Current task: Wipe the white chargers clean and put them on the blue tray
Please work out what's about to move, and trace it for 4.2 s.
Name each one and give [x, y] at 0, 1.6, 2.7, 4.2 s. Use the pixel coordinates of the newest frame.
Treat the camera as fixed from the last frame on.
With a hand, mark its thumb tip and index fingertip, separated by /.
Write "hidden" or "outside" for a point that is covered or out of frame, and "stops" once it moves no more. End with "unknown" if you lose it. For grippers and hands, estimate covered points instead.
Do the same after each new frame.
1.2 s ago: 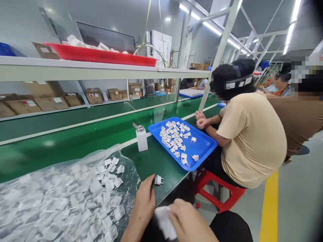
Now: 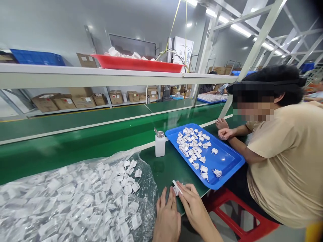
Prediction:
white two-pin charger: [175, 191] outside [177, 202] [179, 200]
white wiping cloth: [178, 188] outside [180, 195] [185, 188]
left hand: [171, 213]/[177, 191] outside [178, 205]/[180, 203] [179, 205]/[180, 200]
right hand: [180, 195]/[173, 183] outside [183, 205]/[175, 193] [189, 193]/[184, 202]

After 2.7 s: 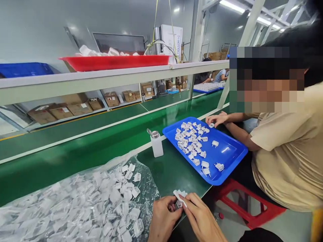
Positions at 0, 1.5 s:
white wiping cloth: [180, 197] [184, 189]
right hand: [185, 207]/[174, 196] [189, 195]/[185, 204]

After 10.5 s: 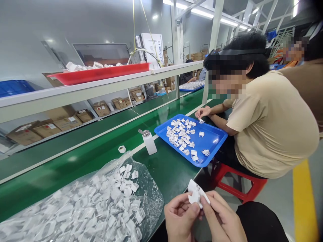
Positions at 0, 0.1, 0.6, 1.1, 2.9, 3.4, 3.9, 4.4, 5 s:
white two-pin charger: [194, 197] [196, 196] [191, 194] [194, 208] [189, 179] [191, 163] [192, 152] stops
white wiping cloth: [198, 190] [198, 190] [206, 194] [199, 200] [217, 188] [244, 199] [219, 199] [209, 202] [210, 211]
left hand: [200, 203]/[196, 196] [203, 204]/[195, 195] [192, 195]/[193, 196] [192, 206]/[195, 208] [195, 180]/[192, 175] [205, 157]/[201, 143] [212, 187]/[207, 179] [198, 189]/[199, 182] [207, 205]/[208, 198]
right hand: [201, 200]/[194, 205] [200, 199]/[193, 204] [208, 199]/[199, 197] [205, 212]/[193, 197] [222, 191]/[217, 184] [257, 195]/[244, 190] [233, 188]/[219, 190] [218, 203]/[208, 203] [216, 211]/[213, 213]

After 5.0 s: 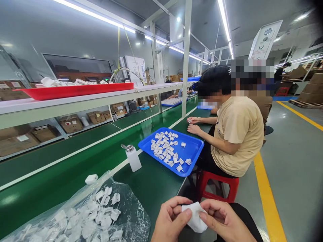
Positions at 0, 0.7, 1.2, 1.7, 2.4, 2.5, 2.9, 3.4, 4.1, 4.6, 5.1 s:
white wiping cloth: [194, 216] [175, 192] [152, 177] [147, 178] [146, 180] [148, 181] [147, 182] [145, 182] [148, 185] [146, 193] [144, 196]
left hand: [190, 209]/[191, 204] [152, 197]/[144, 195] [132, 165]/[125, 166] unknown
right hand: [199, 214]/[197, 218] [177, 187]/[177, 184] [152, 171]/[150, 171] [149, 179]/[149, 177] [153, 174]/[153, 173] [155, 172]/[155, 169] [145, 186]/[146, 179] [144, 188]/[141, 181] [154, 172]/[151, 173] [144, 190]/[141, 190] [143, 195]/[142, 194]

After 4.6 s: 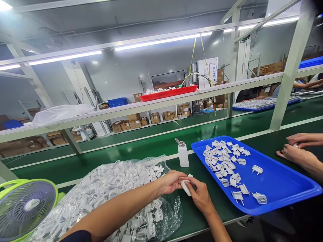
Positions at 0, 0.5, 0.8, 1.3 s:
white wiping cloth: [186, 186] [184, 188] [185, 181] [185, 177]
left hand: [188, 171]/[189, 175] [186, 171]/[187, 173] [186, 169]/[187, 171] [184, 167]/[185, 168]

